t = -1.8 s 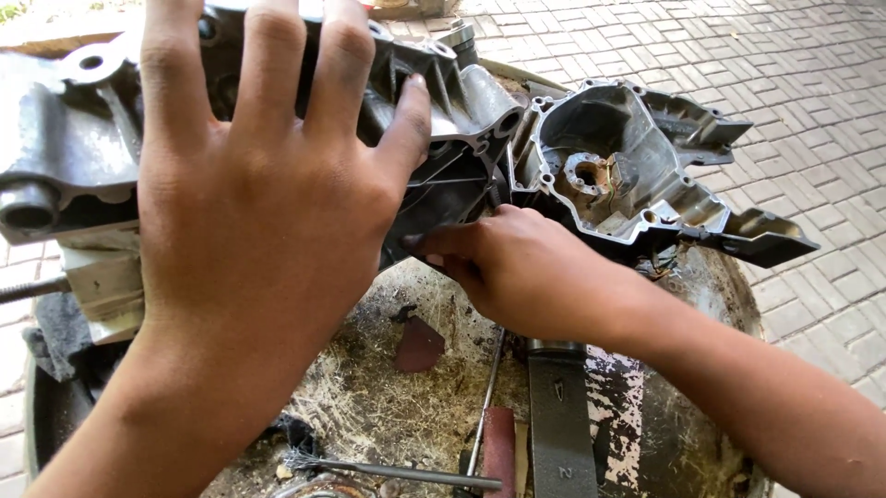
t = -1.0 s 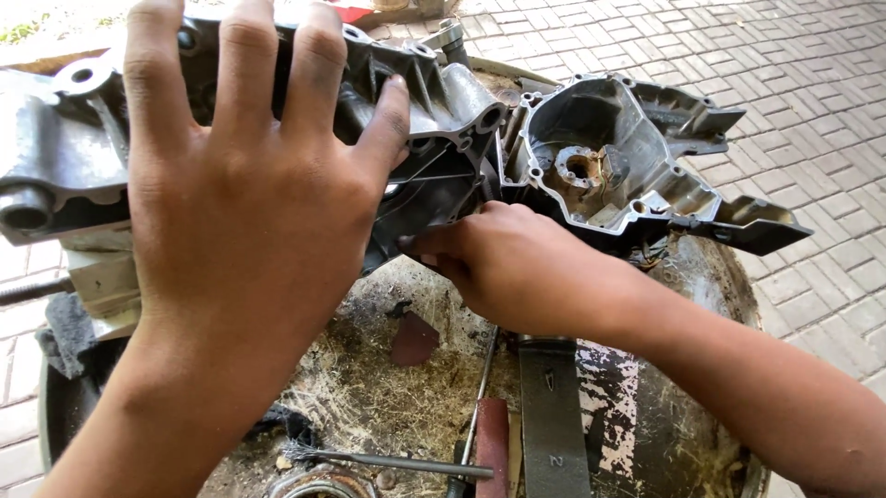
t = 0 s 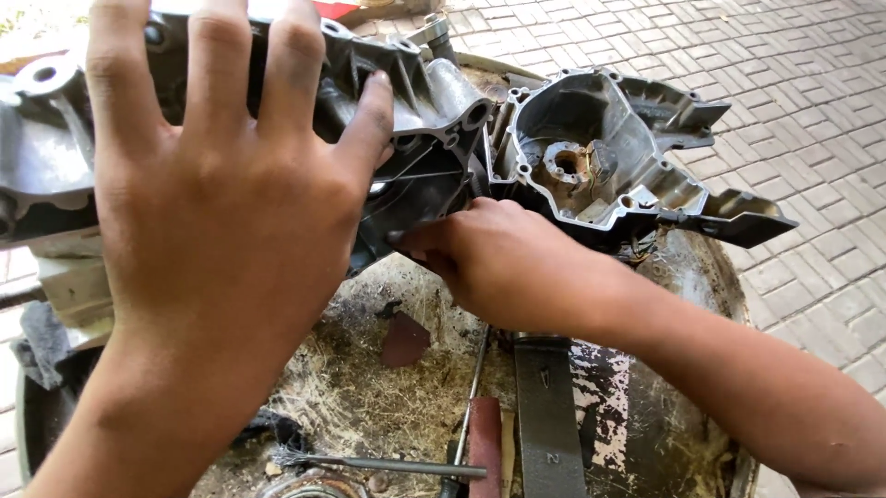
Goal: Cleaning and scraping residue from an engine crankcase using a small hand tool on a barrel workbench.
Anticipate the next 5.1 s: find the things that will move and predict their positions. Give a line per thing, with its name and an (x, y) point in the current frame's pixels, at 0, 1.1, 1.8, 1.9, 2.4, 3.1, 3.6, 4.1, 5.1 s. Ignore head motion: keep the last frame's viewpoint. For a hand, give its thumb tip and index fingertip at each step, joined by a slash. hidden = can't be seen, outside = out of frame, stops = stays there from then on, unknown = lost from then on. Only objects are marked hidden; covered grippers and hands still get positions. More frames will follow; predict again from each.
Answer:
flat metal scraper blade: (478, 180) (479, 184) (476, 183) (476, 183) (475, 179) (485, 156) (485, 158) (484, 156) (445, 249)
left hand: (392, 67)/(303, 28) (362, 69)/(344, 62) (370, 72)/(342, 66) (374, 69)/(337, 61) (370, 89)/(343, 65) (387, 87)/(347, 54) (381, 81)/(355, 57) (387, 75)/(353, 54) (379, 96)/(367, 56)
right hand: (421, 256)/(397, 266) (417, 256)/(402, 264) (416, 258)/(390, 257) (419, 260)/(393, 258) (414, 252)/(389, 253) (421, 250)/(400, 236) (406, 245)/(379, 223) (413, 244)/(381, 232) (416, 339)/(393, 319)

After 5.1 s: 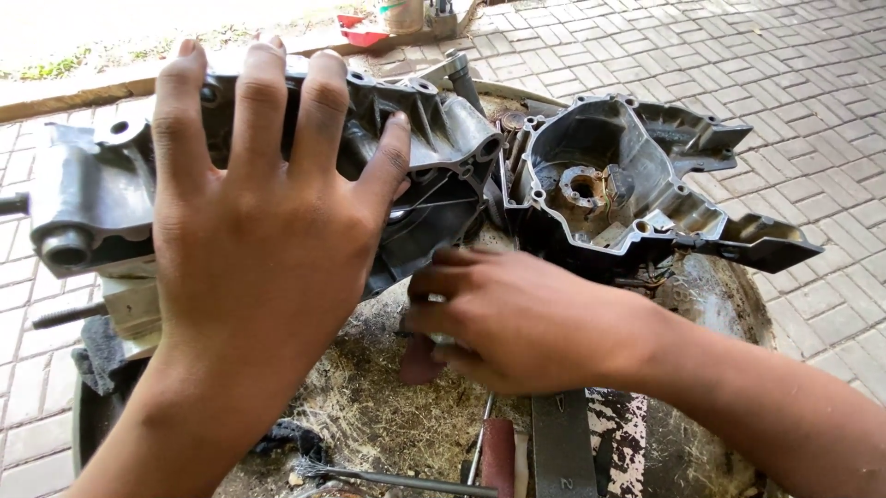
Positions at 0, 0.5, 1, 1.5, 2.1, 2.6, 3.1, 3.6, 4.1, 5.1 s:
large aluminium crankcase half with studs: (256, 187) (258, 190) (263, 194) (266, 194) (265, 194) (260, 198) (260, 200) (259, 200) (248, 206) (265, 205)
flat metal scraper blade: (460, 272) (440, 318) stops
left hand: (393, 138)/(382, 103) (370, 148)/(391, 117) (361, 155)/(380, 119) (358, 160)/(380, 117) (357, 156)/(370, 121) (356, 145)/(346, 120) (341, 141)/(340, 112) (362, 141)/(350, 123) (367, 127)/(354, 123) (357, 136)/(370, 116)
right hand: (431, 359)/(410, 340) (432, 300)/(415, 289) (417, 283)/(405, 274) (399, 268)/(397, 253) (408, 276)/(395, 252) (397, 259)/(407, 271) (426, 282)/(434, 290) (441, 271)/(442, 286) (423, 266)/(422, 276) (409, 279)/(389, 281)

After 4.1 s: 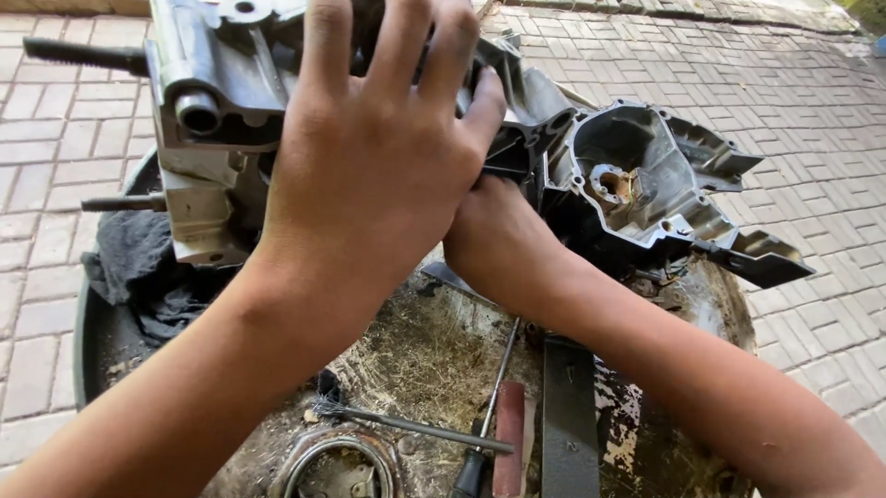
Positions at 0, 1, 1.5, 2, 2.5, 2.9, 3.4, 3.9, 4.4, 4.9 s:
large aluminium crankcase half with studs: (343, 122) (353, 126) (353, 123) (355, 124) (365, 118) (360, 122) (357, 124) (352, 128) (353, 126) (355, 121)
left hand: (481, 64)/(467, 58) (458, 75)/(479, 56) (456, 57)/(470, 57) (472, 71)/(473, 59) (484, 70)/(484, 58) (474, 81)/(471, 52) (467, 68)/(469, 51) (456, 55)/(470, 61) (478, 63)/(470, 58) (497, 64)/(478, 43)
right hand: (465, 227)/(462, 235) (461, 233)/(439, 232) (470, 236)/(453, 216) (516, 240)/(500, 242) (461, 223)/(444, 223) (444, 250)/(459, 249) (456, 242)/(478, 259) (467, 239)/(475, 263) (466, 247)/(453, 249) (458, 236)/(455, 245)

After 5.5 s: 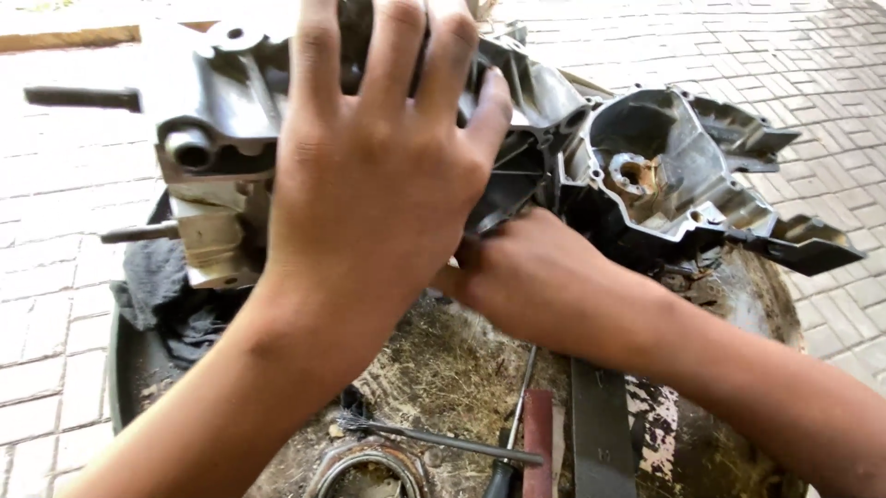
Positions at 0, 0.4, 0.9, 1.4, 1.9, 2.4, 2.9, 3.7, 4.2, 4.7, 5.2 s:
large aluminium crankcase half with studs: (353, 141) (360, 138) (356, 137) (366, 137) (363, 136) (369, 137) (371, 145) (371, 144) (368, 144) (361, 139) (361, 138)
left hand: (460, 82)/(463, 72) (465, 91)/(468, 67) (473, 82)/(469, 56) (455, 88)/(476, 53) (454, 108)/(477, 63) (457, 109)/(487, 60) (452, 118)/(488, 63) (460, 106)/(496, 64) (469, 104)/(492, 70) (462, 103)/(485, 64) (470, 89)/(480, 63)
right hand: (430, 278)/(443, 267) (475, 248)/(470, 261) (481, 250)/(485, 265) (486, 244)/(480, 252) (495, 245)/(474, 255) (486, 257)/(472, 260) (476, 259)/(443, 248) (463, 287)/(467, 281) (464, 266)/(445, 249) (514, 213)/(514, 223) (496, 236)/(456, 241)

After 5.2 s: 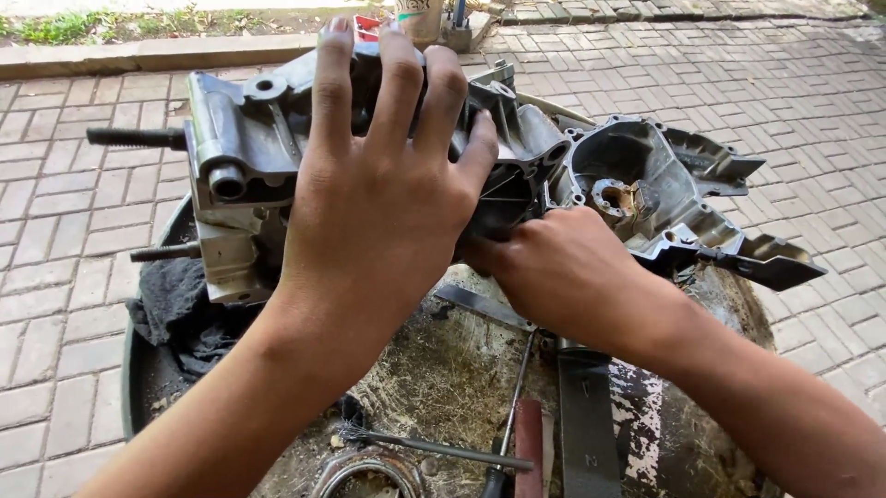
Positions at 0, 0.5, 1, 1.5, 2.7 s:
right hand: (488, 255)/(451, 259) (478, 263)/(463, 271) (469, 252)/(454, 241) (472, 260)/(446, 255) (485, 260)/(430, 279)

